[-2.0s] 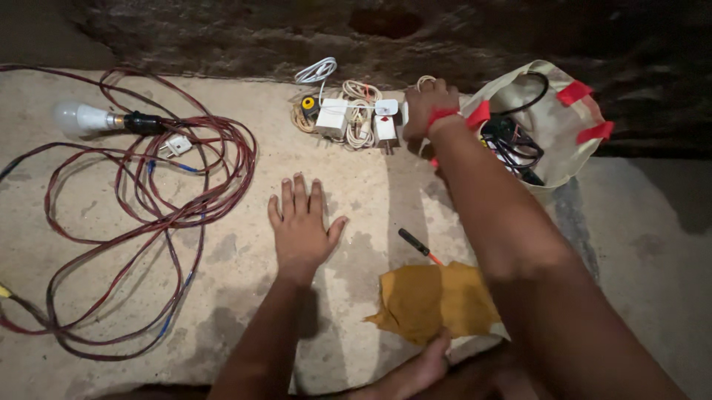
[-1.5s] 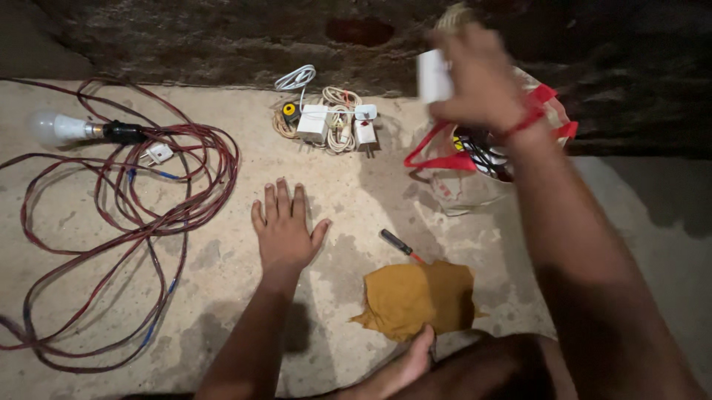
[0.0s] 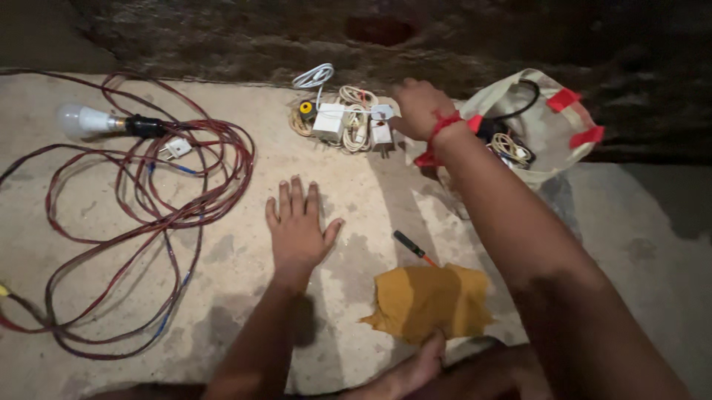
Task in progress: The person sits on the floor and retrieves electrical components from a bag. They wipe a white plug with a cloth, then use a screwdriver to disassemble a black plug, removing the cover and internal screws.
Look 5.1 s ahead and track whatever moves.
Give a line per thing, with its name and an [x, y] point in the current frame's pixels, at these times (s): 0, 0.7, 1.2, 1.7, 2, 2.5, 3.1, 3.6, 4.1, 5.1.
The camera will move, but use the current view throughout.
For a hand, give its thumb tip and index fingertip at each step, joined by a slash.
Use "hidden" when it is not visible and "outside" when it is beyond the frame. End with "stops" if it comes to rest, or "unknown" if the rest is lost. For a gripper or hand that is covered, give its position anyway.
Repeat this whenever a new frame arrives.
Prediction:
small white charger with white cable: [382, 111] [382, 111] [300, 84] [336, 92] [389, 105] [438, 120] [494, 137] [471, 165] [471, 165] [482, 164]
right hand: [392, 123]/[389, 99] [355, 110]/[318, 70] [337, 108]/[292, 70] [358, 97]/[360, 90] [400, 91]/[407, 77] unknown

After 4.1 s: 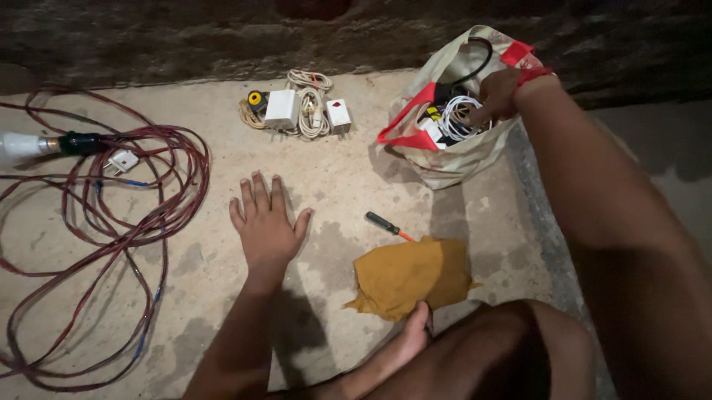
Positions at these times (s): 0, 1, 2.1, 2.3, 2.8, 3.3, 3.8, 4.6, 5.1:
white plug adapter with red mark: [338, 113] [332, 114] [485, 82] [471, 96] [467, 117] stops
large white charger with cream cable: [281, 109] [281, 109] [281, 109] [281, 109] [281, 109] [281, 109] [276, 102] [348, 261] [308, 312]
left hand: [308, 210]/[273, 177] [307, 211]/[271, 179] [308, 210]/[272, 177] [308, 210]/[272, 176] [308, 210]/[273, 177] [306, 208]/[270, 174] [307, 208]/[271, 175] [305, 273]/[265, 221] [285, 292]/[291, 262]
right hand: [468, 124]/[494, 117] [328, 136]/[340, 98] [489, 91]/[492, 70] [477, 109]/[480, 88] [485, 80]/[491, 77] [367, 119]/[366, 115] [270, 133]/[288, 81] [354, 291]/[342, 230] [342, 317]/[325, 272]

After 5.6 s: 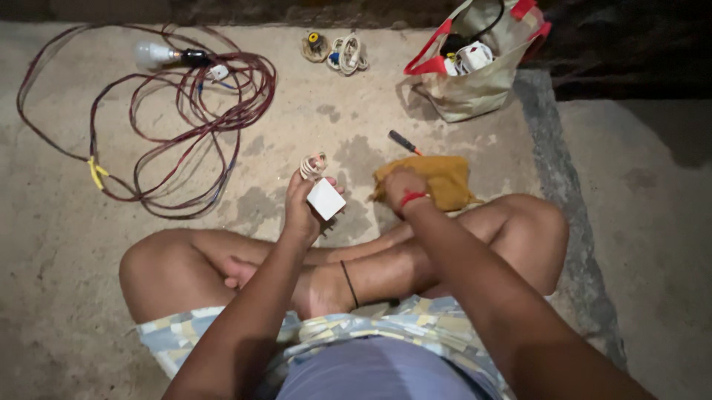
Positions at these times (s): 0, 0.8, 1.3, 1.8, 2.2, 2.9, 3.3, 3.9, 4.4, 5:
large white charger with cream cable: [325, 199] [311, 194] [322, 193] [324, 194] [318, 196] [315, 193] [317, 191] [317, 191] [338, 216] [335, 212]
mustard yellow cloth: [428, 182] [329, 215] [330, 229] [323, 227] [323, 220] [360, 216] [348, 220] [358, 198] stops
left hand: [311, 179]/[316, 164] [291, 168]/[300, 165] [301, 170]/[309, 168] [300, 172]/[313, 175] [298, 174]/[310, 172] [289, 165]/[300, 163] [300, 167]/[304, 160] [303, 170]/[297, 160] [349, 197]/[346, 174] [349, 195]/[343, 173]
right hand: [374, 192]/[387, 186] [327, 201]/[326, 197] [320, 211]/[328, 196] [324, 204]/[335, 200] [329, 196]/[333, 199] [372, 186]/[363, 188] [360, 199]/[354, 198] [378, 178]/[382, 179] [382, 179]/[384, 172] [384, 186]/[381, 173]

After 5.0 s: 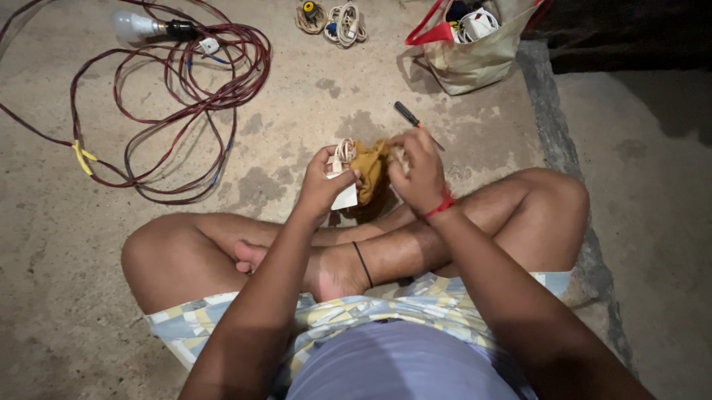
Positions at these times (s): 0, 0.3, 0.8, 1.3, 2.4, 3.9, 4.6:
large white charger with cream cable: [343, 190] [346, 193] [336, 181] [337, 170] [331, 171] [337, 183] [346, 185]
mustard yellow cloth: [370, 171] [371, 166] [390, 177] [379, 200] [363, 199] [360, 212] [368, 208]
left hand: [357, 172]/[349, 150] [361, 177]/[355, 154] [341, 157]/[327, 139] [359, 170]/[339, 140] [347, 167]/[336, 142] [321, 149]/[330, 139] [332, 157]/[333, 161]
right hand: [394, 161]/[391, 147] [374, 171]/[376, 169] [413, 146]/[409, 145] [374, 162]/[371, 158] [373, 166]/[362, 156] [359, 190]/[343, 172] [339, 204]/[341, 170]

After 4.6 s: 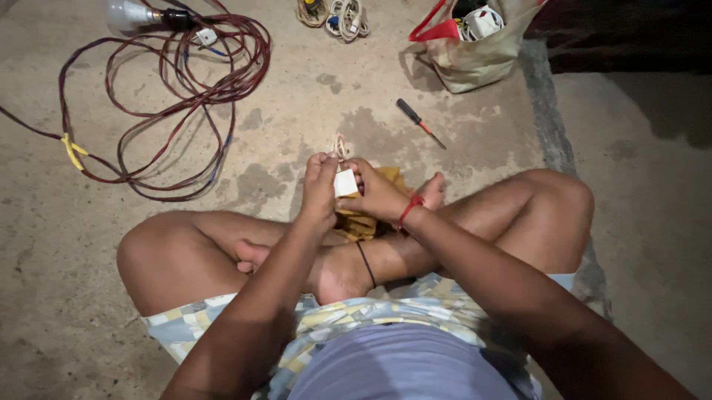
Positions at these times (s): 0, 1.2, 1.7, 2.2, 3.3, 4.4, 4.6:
left hand: [332, 155]/[332, 159] [329, 151]/[338, 155] [347, 160]/[338, 147] [343, 156]/[337, 147] [331, 153]/[323, 149] [321, 148]/[316, 150] [330, 151]/[322, 150]
right hand: [338, 203]/[340, 168] [366, 198]/[347, 180] [360, 189]/[346, 185] [345, 196]/[344, 187] [343, 196]/[338, 176] [349, 183]/[336, 172] [360, 173]/[345, 177]

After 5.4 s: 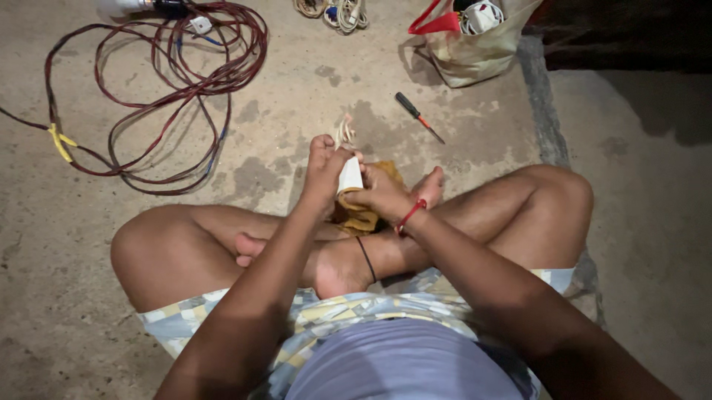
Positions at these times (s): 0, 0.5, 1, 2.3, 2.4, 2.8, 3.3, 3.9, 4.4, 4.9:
left hand: [346, 147]/[335, 142] [345, 142]/[341, 141] [355, 153]/[345, 148] [326, 133]/[328, 132] [327, 133]/[328, 133] [349, 143]/[341, 140] [356, 148]/[344, 141] [356, 147]/[345, 141] [326, 134]/[327, 134] [333, 135]/[331, 134]
right hand: [346, 196]/[340, 178] [358, 193]/[346, 183] [348, 203]/[351, 189] [391, 192]/[373, 178] [379, 188]/[366, 179] [368, 185]/[357, 183] [368, 185]/[358, 184] [371, 185]/[361, 185] [388, 176]/[370, 169] [371, 177]/[363, 172]

